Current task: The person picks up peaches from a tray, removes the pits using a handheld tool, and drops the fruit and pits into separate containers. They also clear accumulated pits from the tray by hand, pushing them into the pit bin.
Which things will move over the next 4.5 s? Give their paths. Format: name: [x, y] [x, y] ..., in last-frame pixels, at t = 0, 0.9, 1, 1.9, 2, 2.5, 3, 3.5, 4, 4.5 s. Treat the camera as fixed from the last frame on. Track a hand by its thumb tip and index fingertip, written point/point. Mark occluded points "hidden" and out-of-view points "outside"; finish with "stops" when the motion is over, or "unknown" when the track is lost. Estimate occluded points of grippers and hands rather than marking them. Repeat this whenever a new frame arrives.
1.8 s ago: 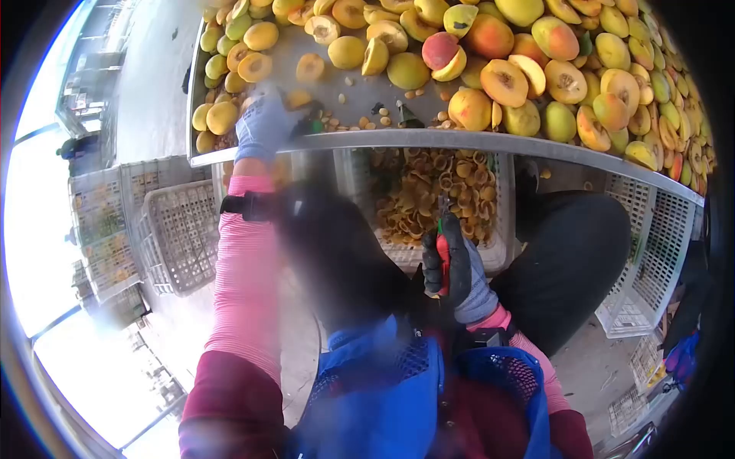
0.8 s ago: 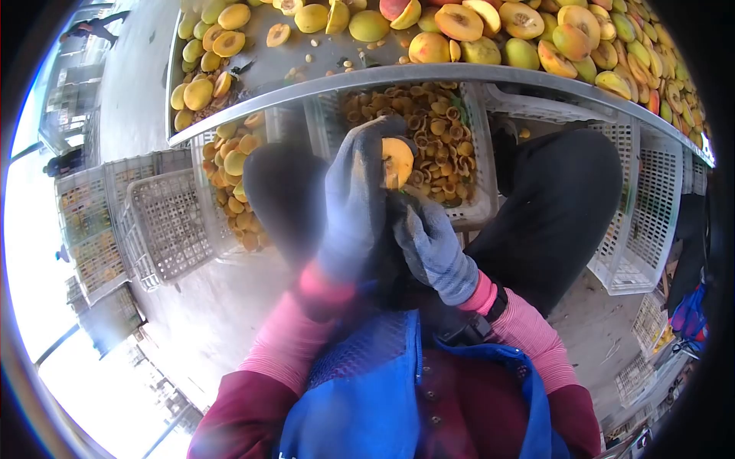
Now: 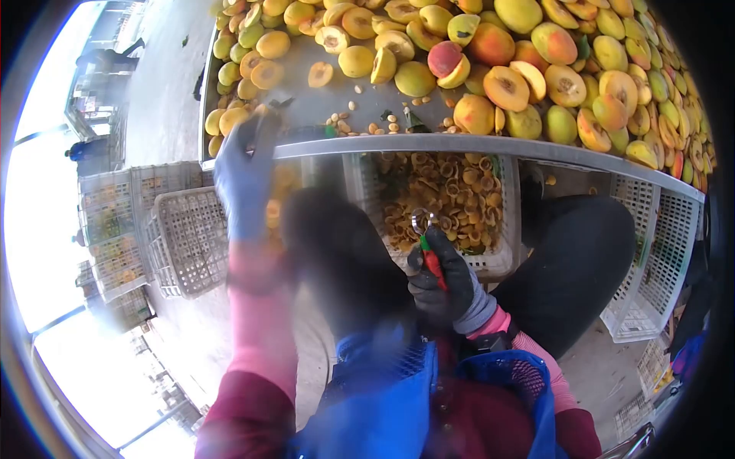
red and green pitting tool: [426, 246] [435, 249] [437, 254] [460, 253] [440, 246] [439, 227] [439, 230] [471, 216] [442, 291] [446, 279]
small orange peach half: [320, 76] [427, 228] [432, 236] [312, 228] hidden hidden hidden hidden hidden hidden
yellow peach half: hidden hidden hidden hidden hidden hidden [332, 59] [428, 212] [426, 243] [431, 249]
left hand: [270, 127]/[260, 124] [410, 205]/[435, 194] [418, 217]/[441, 206] [319, 216]/[311, 197] [238, 209]/[242, 195] [246, 50]/[234, 46] [335, 72]/[311, 40] [425, 201]/[439, 187] [428, 244]/[422, 218] [405, 243]/[421, 221]
right hand: [435, 231]/[422, 265] [425, 271]/[427, 237] [428, 277]/[426, 245] [471, 235]/[461, 274] [451, 237]/[429, 271] [447, 211]/[432, 235] [441, 222]/[429, 241] [448, 237]/[446, 211] [429, 294]/[437, 279] [434, 291]/[442, 281]

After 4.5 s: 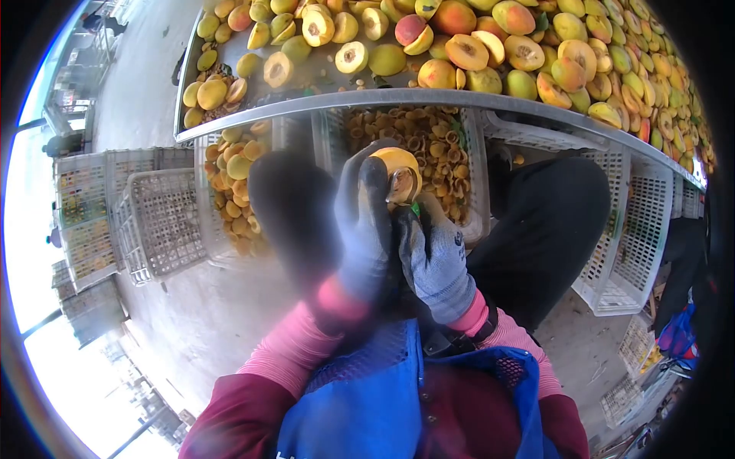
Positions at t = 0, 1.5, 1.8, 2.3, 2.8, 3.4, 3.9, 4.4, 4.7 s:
red and green pitting tool: [413, 207] [403, 246] [401, 248] [400, 240] [395, 244] [411, 222] [415, 195] [402, 189] [395, 206]
yellow peach half: [396, 176] [371, 193] [389, 201] [391, 201] [393, 207] [223, 184] hidden hidden hidden
yellow peach half: [278, 70] [278, 70] [278, 70] [278, 70] [278, 70] [278, 70] [290, 55] [371, 169] [379, 180]
left hand: [370, 163]/[386, 153] [385, 196]/[380, 175] [389, 189]/[393, 180] [398, 194]/[401, 180] [379, 188]/[399, 190] [210, 179]/[208, 165] [297, 53]/[281, 44] [347, 143]/[372, 144] [356, 159]/[376, 153]
right hand: [402, 218]/[411, 211] [405, 225]/[398, 265] [407, 220]/[391, 258] [408, 222]/[394, 255] [402, 227]/[391, 260] [420, 207]/[412, 236] [422, 179]/[405, 204] [394, 208]/[394, 182] [391, 220]/[393, 203]

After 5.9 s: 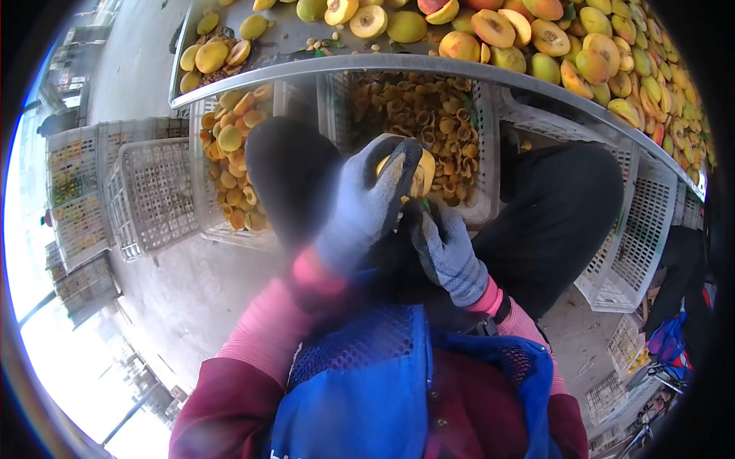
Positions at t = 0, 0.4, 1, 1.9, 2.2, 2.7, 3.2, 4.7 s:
red and green pitting tool: [424, 205] [423, 218] [425, 191] [392, 133] [397, 167] [413, 188] [423, 216] [417, 125]
yellow peach half: [411, 173] [414, 175] [238, 155] hidden hidden hidden hidden hidden
yellow peach half: [253, 26] [253, 26] [253, 26] [368, 105] [378, 140] [401, 158] [408, 159] hidden
brownish orange peach half: [238, 53] [238, 53] [238, 53] [238, 53] [238, 53] [238, 53] [238, 53] [338, 106]
left hand: [409, 154]/[415, 149] [416, 158]/[423, 150] [234, 138]/[241, 128] [353, 106]/[358, 74] [381, 139]/[365, 106] [409, 166]/[398, 120] [417, 145]/[421, 126] [327, 94]/[324, 72]
right hand: [411, 226]/[408, 200] [418, 212]/[406, 223] [435, 176]/[423, 207] [394, 138]/[380, 149] [383, 185]/[387, 162] [403, 197]/[389, 181] [426, 184]/[411, 231] [410, 119]/[397, 131]

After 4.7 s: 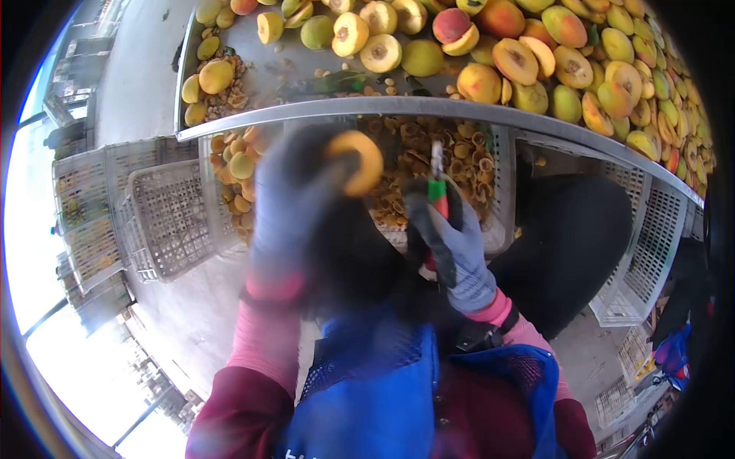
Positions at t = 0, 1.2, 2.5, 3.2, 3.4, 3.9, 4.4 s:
red and green pitting tool: [438, 190] [459, 271] [418, 214] [454, 225] [462, 220] [413, 252] [412, 251]
brownish orange peach half: [354, 163] [354, 237] hidden hidden hidden hidden hidden
yellow-green peach half: [270, 28] [270, 28] [381, 200] [401, 242] [393, 228] [390, 235] [407, 229]
left hand: [343, 158]/[337, 130] [352, 241]/[336, 200] [375, 187]/[364, 165] [402, 233]/[406, 209] [390, 213]/[389, 191] [387, 230]/[365, 193] [407, 212]/[414, 196]
right hand: [430, 187]/[417, 194] [461, 239]/[456, 296] [412, 243]/[406, 206] [432, 242]/[433, 224] [439, 238]/[438, 219] [408, 272]/[417, 240] [418, 260]/[401, 250]

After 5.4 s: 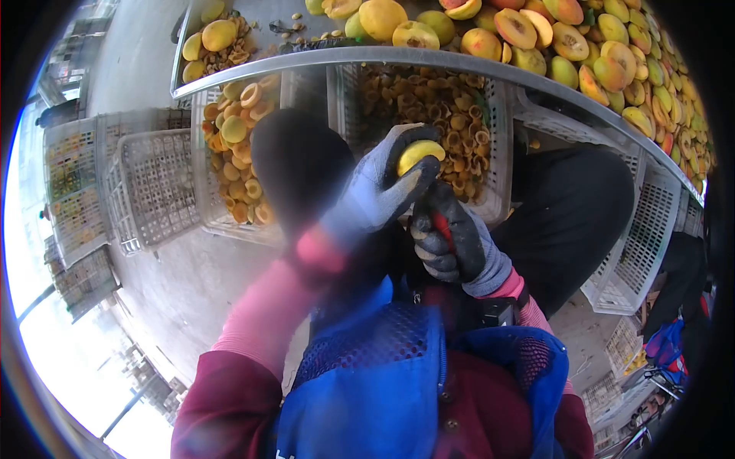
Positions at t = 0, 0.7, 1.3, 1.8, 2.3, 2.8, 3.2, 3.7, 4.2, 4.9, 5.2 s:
red and green pitting tool: [439, 218] [437, 216] [433, 206] [447, 222] [445, 205] [410, 221] [441, 160] [483, 120] [458, 163] [453, 175] [457, 211]
yellow-green peach half: [420, 161] [420, 167] [424, 163] [394, 156] hidden hidden hidden hidden hidden hidden hidden
large yellow peach half: [382, 18] [382, 18] [382, 18] [382, 18] [382, 18] [382, 18] [385, 19] [417, 67] [411, 123] [438, 143] [430, 156]
left hand: [430, 163]/[430, 141] [437, 170]/[438, 147] [440, 159]/[444, 149] [386, 139]/[399, 136] [233, 192]/[226, 182] [385, 189]/[388, 166] [372, 35]/outside [433, 42]/[432, 38] [417, 96]/[423, 100] [436, 123]/[443, 118] [446, 139]/[448, 130]
right hand: [440, 182]/[427, 226] [438, 190]/[448, 228] [441, 184]/[441, 223] [456, 198]/[444, 242] [455, 186]/[448, 228] [412, 197]/[393, 233] [442, 150]/[425, 175] [477, 118]/[459, 120] [442, 168]/[451, 151] [444, 195]/[438, 170] [464, 188]/[445, 232]

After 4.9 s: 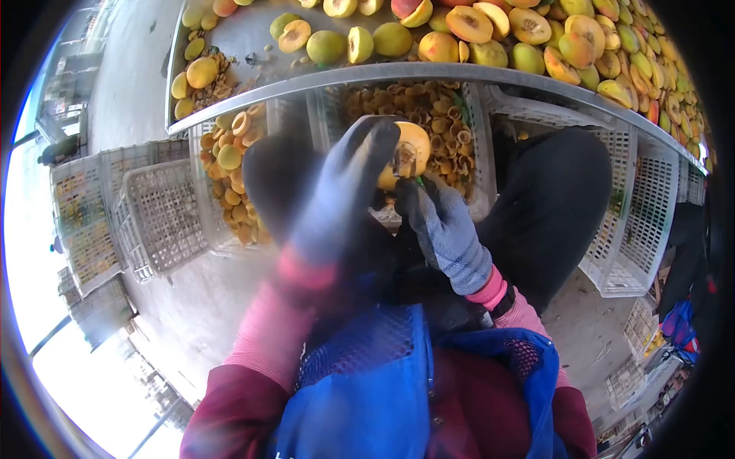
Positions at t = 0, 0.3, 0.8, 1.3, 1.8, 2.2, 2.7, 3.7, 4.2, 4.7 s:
red and green pitting tool: [416, 181] [414, 216] [428, 190] [415, 177] [421, 124] [401, 163] [402, 189] [408, 218] [411, 202] [415, 164]
large yellow peach half: [402, 153] [396, 166] [330, 174] hidden hidden hidden hidden hidden hidden hidden
green peach half: [326, 47] [326, 47] [326, 47] [327, 49] [374, 118] [380, 138] [394, 157] [406, 178] [239, 177] hidden
small yellow-orange peach half: [294, 36] [294, 36] [294, 36] [294, 36] [294, 36] [294, 36] [294, 36] [294, 36] [294, 36] [297, 18]
left hand: [383, 138]/[396, 129] [397, 150]/[402, 140] [298, 169]/[298, 145] [324, 60]/[305, 32] [370, 105]/[371, 71] [360, 113]/[372, 107] [379, 143]/[387, 130] [400, 167]/[421, 164] [231, 159]/[225, 146] [301, 28]/[290, 14]
right hand: [407, 201]/[402, 179] [419, 193]/[404, 236] [438, 173]/[432, 210] [419, 158]/[403, 186] [407, 123]/[399, 136] [396, 171]/[404, 160] [407, 206]/[403, 174] [417, 197]/[410, 237] [422, 185]/[411, 220] [422, 150]/[405, 182]

